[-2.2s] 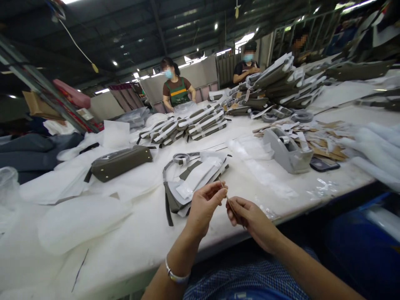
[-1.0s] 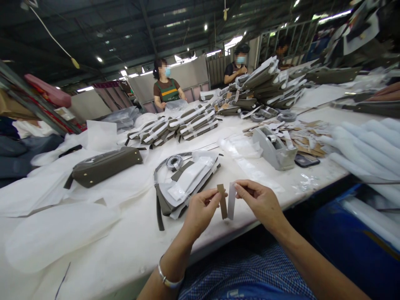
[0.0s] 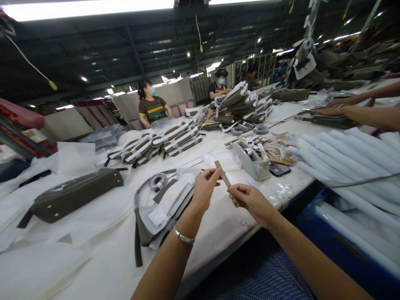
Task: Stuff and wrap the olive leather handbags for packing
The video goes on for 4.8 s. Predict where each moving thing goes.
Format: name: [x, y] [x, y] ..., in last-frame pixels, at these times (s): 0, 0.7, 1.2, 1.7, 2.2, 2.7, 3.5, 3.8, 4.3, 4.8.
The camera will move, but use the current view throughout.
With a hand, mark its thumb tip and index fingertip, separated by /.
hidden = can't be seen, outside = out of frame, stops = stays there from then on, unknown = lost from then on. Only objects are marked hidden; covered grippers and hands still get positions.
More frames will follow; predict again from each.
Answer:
olive handbag wrapped in white paper: [166, 205] [166, 205] [166, 205] [166, 205] [166, 205] [166, 205] [159, 232] [162, 248] [170, 270] outside
brown paper strip: [224, 178] [227, 203] [228, 205] [225, 188] [222, 183] [217, 180] [158, 193] [168, 209] [191, 196] [190, 186]
brown paper strip: [227, 183] [230, 196] [232, 196] [246, 185] [244, 181] stops
left hand: [222, 170]/[222, 172] [233, 200]/[232, 195] [231, 200]/[234, 197] [213, 173]/[208, 160] [151, 178]/[148, 176] [154, 182]/[152, 181] [150, 164]/[145, 160] [176, 171]/[172, 162] [159, 176]/[174, 161] [170, 193]/[171, 167]
right hand: [229, 189]/[229, 196] [231, 193]/[230, 189] [233, 193]/[228, 193] [241, 172]/[241, 164] [222, 189]/[225, 185] [212, 182]/[214, 185] [170, 188]/[161, 171] [175, 201]/[173, 188] [182, 217]/[196, 222] [166, 217]/[171, 216]

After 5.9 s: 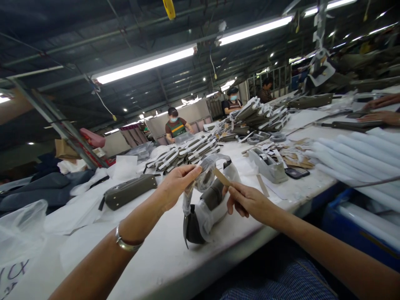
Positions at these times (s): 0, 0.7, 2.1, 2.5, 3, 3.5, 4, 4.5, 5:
olive handbag wrapped in white paper: [209, 207] [203, 211] [199, 212] [201, 215] [202, 214] [203, 212] [211, 207] [204, 206] [208, 195]
brown paper strip: [223, 179] [210, 178] [205, 173] [208, 175] [206, 177] [206, 177] [205, 177] [204, 177] [199, 175]
left hand: [205, 168]/[204, 178] [205, 174]/[207, 180] [203, 175]/[205, 174] [205, 179]/[206, 168] [202, 181]/[207, 173] [201, 179]/[206, 175] [202, 191]/[206, 173] [205, 180]/[207, 175] [199, 178]/[199, 177]
right hand: [227, 187]/[222, 195] [207, 185]/[208, 183] [217, 177]/[214, 176] [210, 182]/[213, 183] [207, 180]/[208, 179] [207, 181]/[211, 182] [208, 182]/[210, 183] [206, 182]/[207, 181] unknown

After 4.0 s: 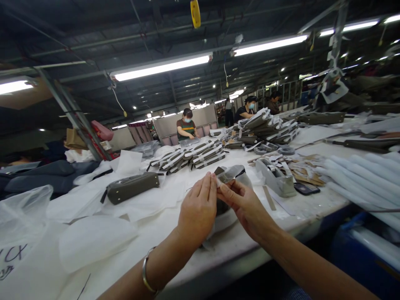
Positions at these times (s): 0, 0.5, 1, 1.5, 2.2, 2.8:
olive handbag wrapped in white paper: [222, 212] [214, 211] [218, 200] [218, 197] [217, 201] [211, 210]
brown paper strip: [217, 181] [217, 181] [210, 178] [209, 178] [212, 176] [215, 180]
left hand: [212, 195]/[218, 178] [217, 184]/[219, 180] [210, 181]/[209, 180] [209, 180]/[208, 180] [212, 180]/[211, 178] [216, 187]/[215, 184]

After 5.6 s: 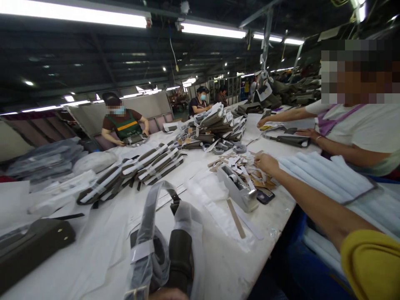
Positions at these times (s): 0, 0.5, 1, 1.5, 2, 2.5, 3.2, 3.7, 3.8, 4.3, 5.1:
olive handbag wrapped in white paper: hidden [181, 284] outside outside outside outside outside outside outside outside outside
brown paper strip: hidden [155, 254] [150, 248] [152, 247] [149, 249] [151, 252] [152, 258] [145, 261] [143, 268] [133, 276] hidden
brown hang tag with string: [255, 158] [242, 160] outside outside [221, 292] [222, 287] outside [217, 288] outside [206, 297] outside
right hand: [252, 161]/[255, 161] [245, 152]/[242, 155] [200, 256]/[200, 254] [208, 269]/[200, 247] [215, 292]/[208, 281] [229, 281]/[227, 273] [229, 283]/[228, 266] [238, 280]/[226, 279] [234, 292]/[223, 290] [195, 292]/[188, 268] outside

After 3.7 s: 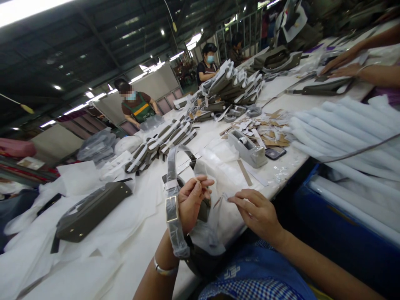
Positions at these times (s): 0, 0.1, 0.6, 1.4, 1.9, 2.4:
olive handbag wrapped in white paper: [203, 233] [203, 235] [200, 235] [189, 221] stops
brown hang tag with string: [220, 202] [210, 211] [213, 205] [195, 245] [168, 249] [164, 240]
left hand: [200, 184]/[204, 178] [198, 182]/[201, 177] [203, 188]/[209, 188] [158, 272]/[154, 282] [165, 265]/[162, 239] [154, 267]/[155, 250]
right hand: [238, 202]/[229, 200] [235, 208]/[226, 206] [208, 206]/[202, 196] [204, 242]/[196, 245] [172, 242]/[161, 220] [177, 236]/[166, 208]

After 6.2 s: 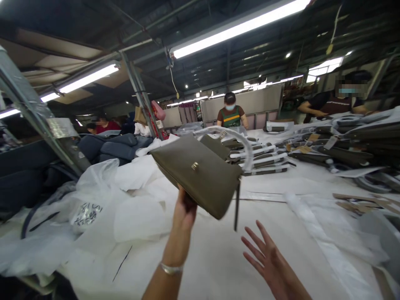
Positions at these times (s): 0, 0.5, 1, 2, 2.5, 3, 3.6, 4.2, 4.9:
olive handbag with gold clasp: [197, 173] [279, 278] [268, 273] [233, 244] stops
white wrapping paper sheet: hidden hidden hidden [191, 191] [201, 186] [212, 180] [263, 265] [256, 244] [253, 256]
right hand: [272, 240]/[257, 224] [321, 250]/[310, 244] outside/[293, 278] [224, 213]/[220, 211] unknown

